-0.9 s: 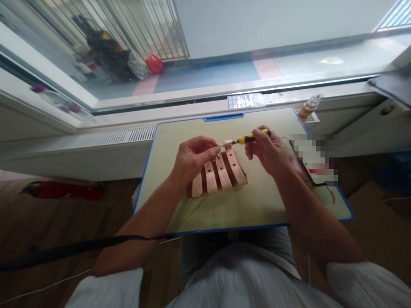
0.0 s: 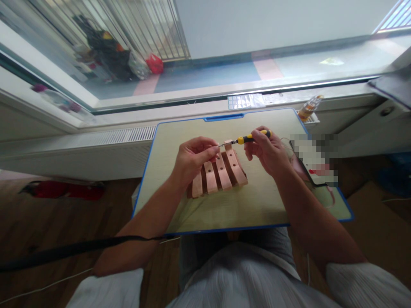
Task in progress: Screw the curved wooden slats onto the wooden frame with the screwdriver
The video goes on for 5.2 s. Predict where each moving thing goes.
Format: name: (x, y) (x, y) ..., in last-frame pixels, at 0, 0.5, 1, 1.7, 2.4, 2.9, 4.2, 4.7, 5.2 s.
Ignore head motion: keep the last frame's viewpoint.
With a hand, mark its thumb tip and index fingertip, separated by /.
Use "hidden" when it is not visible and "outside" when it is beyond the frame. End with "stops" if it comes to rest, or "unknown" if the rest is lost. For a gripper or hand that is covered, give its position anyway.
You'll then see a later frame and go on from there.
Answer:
yellow and black screwdriver: (248, 139) (247, 139) (248, 140) (236, 141) (239, 143) (237, 145) (236, 146) stops
small metal screw: (221, 145) (221, 146) (228, 156) hidden hidden hidden hidden hidden hidden
left hand: (223, 150)/(217, 147) (223, 150)/(217, 147) (232, 160)/(230, 159) (235, 163)/(235, 165) (235, 164)/(234, 166) stops
right hand: (253, 131)/(255, 138) (252, 132)/(254, 138) (246, 136)/(254, 139) (228, 147)/(242, 145) (231, 149)/(241, 147) (231, 150)/(239, 150) (232, 152)/(241, 152) stops

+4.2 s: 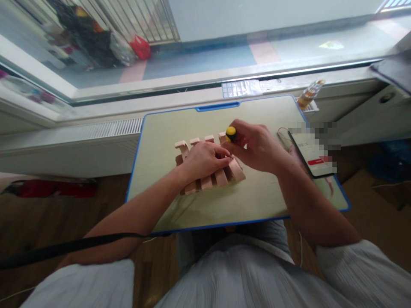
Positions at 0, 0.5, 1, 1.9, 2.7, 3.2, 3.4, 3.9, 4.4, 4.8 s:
right hand: (226, 145)/(236, 145) (224, 146)/(235, 144) (224, 146)/(234, 145) (220, 148)/(236, 138) (224, 147)/(232, 130) (220, 150)/(232, 138) (216, 153)/(233, 138) (225, 150)/(231, 138) (220, 155)/(228, 137) (225, 151)/(233, 137)

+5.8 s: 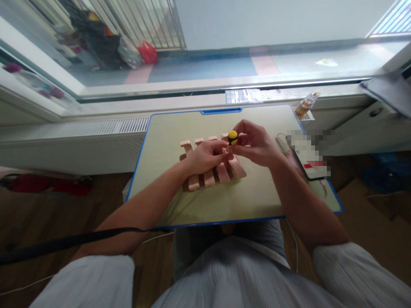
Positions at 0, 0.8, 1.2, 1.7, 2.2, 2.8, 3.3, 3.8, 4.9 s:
left hand: (235, 156)/(231, 156) (234, 155)/(230, 158) (230, 155)/(228, 158) (235, 156)/(236, 155) (235, 156)/(233, 153) (234, 153)/(236, 152) (238, 155)/(239, 148) (235, 152)/(239, 149) (235, 154)/(238, 146)
right hand: (227, 153)/(236, 141) (227, 153)/(235, 141) (225, 153)/(234, 141) (232, 144)/(229, 132) (225, 151)/(239, 134) (232, 143)/(234, 134) (230, 147)/(243, 134) (233, 139)/(229, 131) (227, 143)/(236, 135)

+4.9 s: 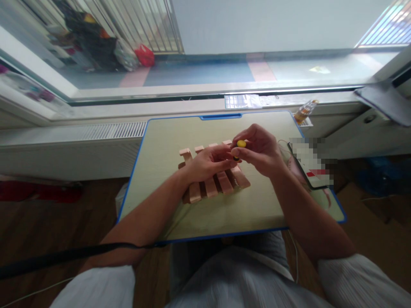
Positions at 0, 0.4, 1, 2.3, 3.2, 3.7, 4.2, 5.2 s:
yellow and black screwdriver: (239, 151) (238, 152) (238, 152) (238, 153) (238, 153) (239, 154) (235, 159) (233, 157)
left hand: (239, 164)/(241, 155) (238, 163)/(240, 153) (237, 163)/(239, 153) (239, 163)/(243, 161) (239, 163)/(241, 161) (238, 166)/(244, 157) (237, 171)/(241, 164) (236, 168)/(238, 160)
right hand: (233, 155)/(241, 145) (238, 151)/(235, 141) (233, 158)/(243, 144) (240, 148)/(241, 144) (237, 153)/(237, 146) (236, 150)/(243, 144) (231, 159)/(239, 149) (227, 159)/(230, 145)

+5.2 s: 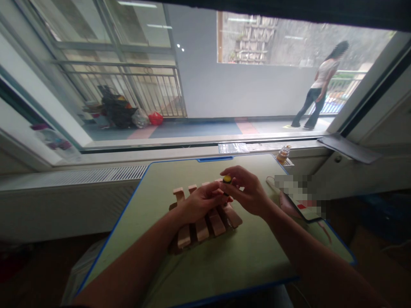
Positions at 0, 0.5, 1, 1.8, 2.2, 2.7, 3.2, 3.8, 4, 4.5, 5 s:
right hand: (222, 187)/(223, 177) (225, 186)/(233, 180) (222, 191)/(234, 183) (225, 186)/(229, 178) (221, 191)/(229, 180) (226, 186)/(230, 181) (226, 189)/(227, 178) (222, 193)/(233, 185) (226, 189)/(227, 179) (223, 189)/(236, 184) (227, 188)/(229, 182)

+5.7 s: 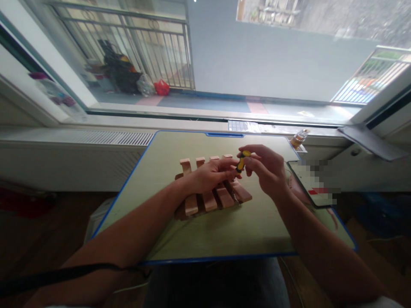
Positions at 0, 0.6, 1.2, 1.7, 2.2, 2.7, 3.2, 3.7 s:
right hand: (245, 159)/(242, 151) (234, 167)/(251, 160) (237, 163)/(251, 158) (244, 160)/(243, 152) (237, 165)/(252, 157) (242, 158)/(249, 157) (243, 160)/(244, 156) (239, 161)/(252, 158)

